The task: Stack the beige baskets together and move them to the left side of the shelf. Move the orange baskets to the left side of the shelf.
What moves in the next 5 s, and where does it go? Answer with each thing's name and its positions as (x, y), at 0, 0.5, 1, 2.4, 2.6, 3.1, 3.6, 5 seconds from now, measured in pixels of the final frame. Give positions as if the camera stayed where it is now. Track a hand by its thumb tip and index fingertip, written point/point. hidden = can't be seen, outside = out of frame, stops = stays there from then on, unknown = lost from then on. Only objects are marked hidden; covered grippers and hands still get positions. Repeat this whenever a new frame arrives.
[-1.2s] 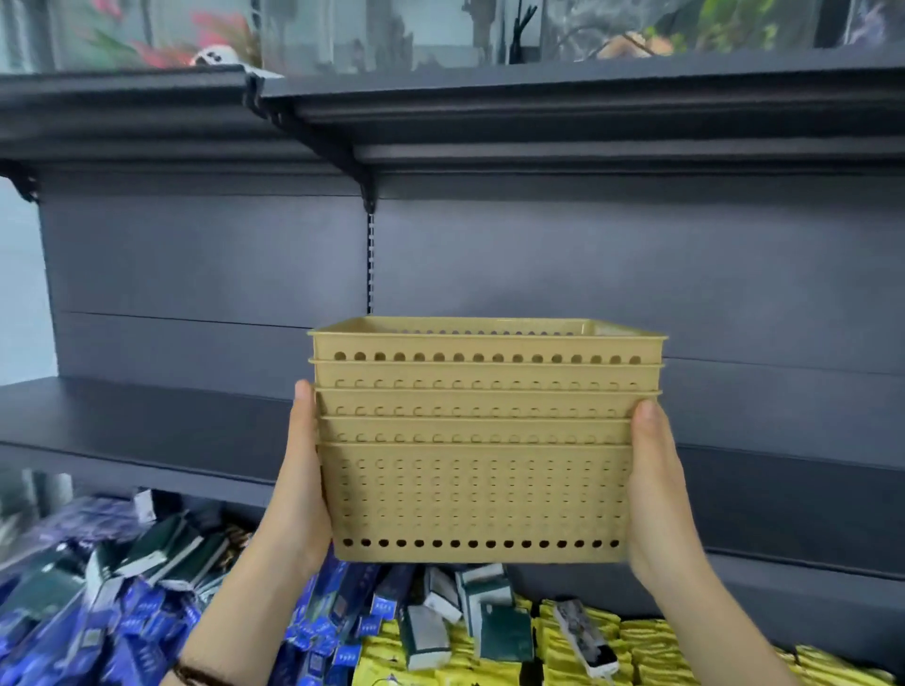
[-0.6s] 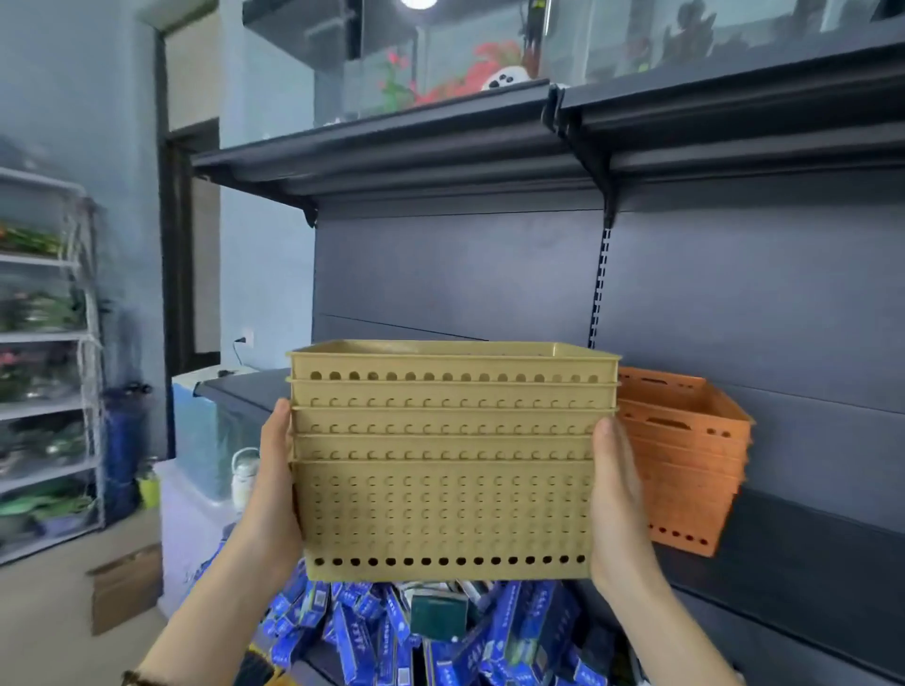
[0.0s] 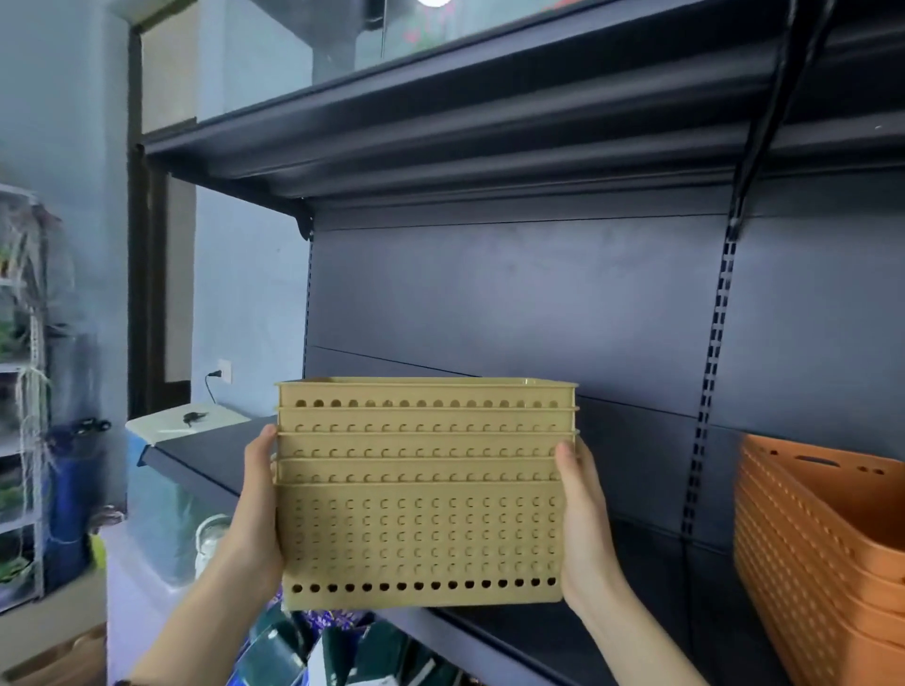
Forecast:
stack of beige baskets: (424, 492) (348, 439) (323, 413) (339, 397) stops
stack of orange baskets: (834, 566) (834, 566) (834, 566) (834, 566) (834, 566) (834, 566) outside (736, 550)
left hand: (279, 422)/(343, 452) (245, 374)/(288, 394) (240, 356)/(276, 371) (336, 441)/(348, 433) (386, 505)/(402, 493) (589, 582)/(601, 539) (799, 534)/(739, 464) (685, 526)/(621, 468)
right hand: (561, 441)/(546, 421) (423, 411)/(429, 399) (349, 382)/(378, 380) (419, 505)/(442, 496) (487, 587)/(522, 560) outside outside outside

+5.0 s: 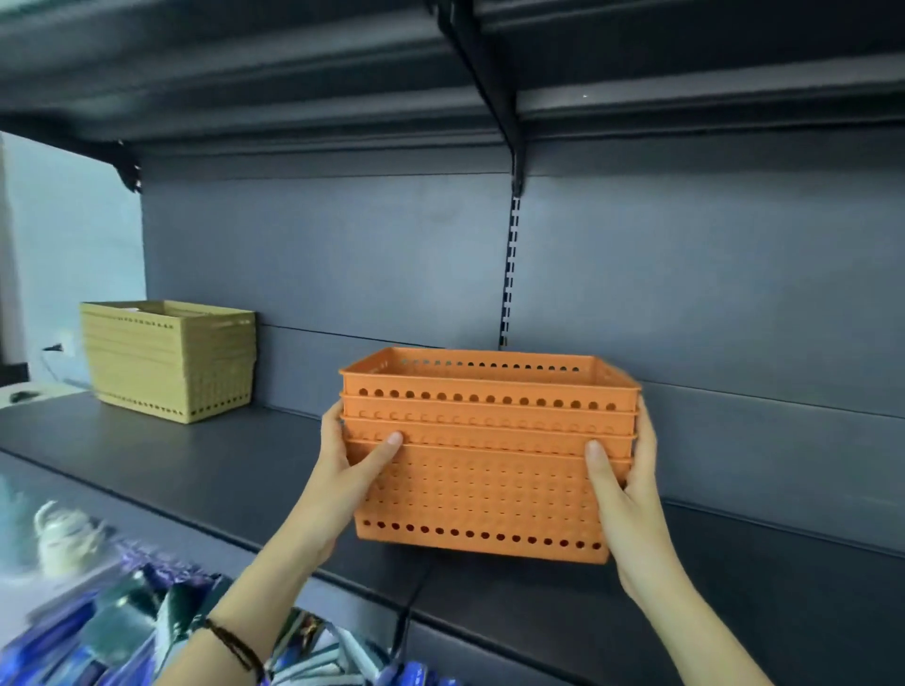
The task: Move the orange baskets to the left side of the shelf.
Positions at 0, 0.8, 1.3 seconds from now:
stack of orange baskets: (488, 455) (257, 425) (277, 398)
left hand: (397, 431)/(363, 391) (143, 398)/(128, 365) (188, 370)/(186, 349)
right hand: (589, 441)/(629, 389) (268, 413)/(318, 379) (276, 383)/(311, 359)

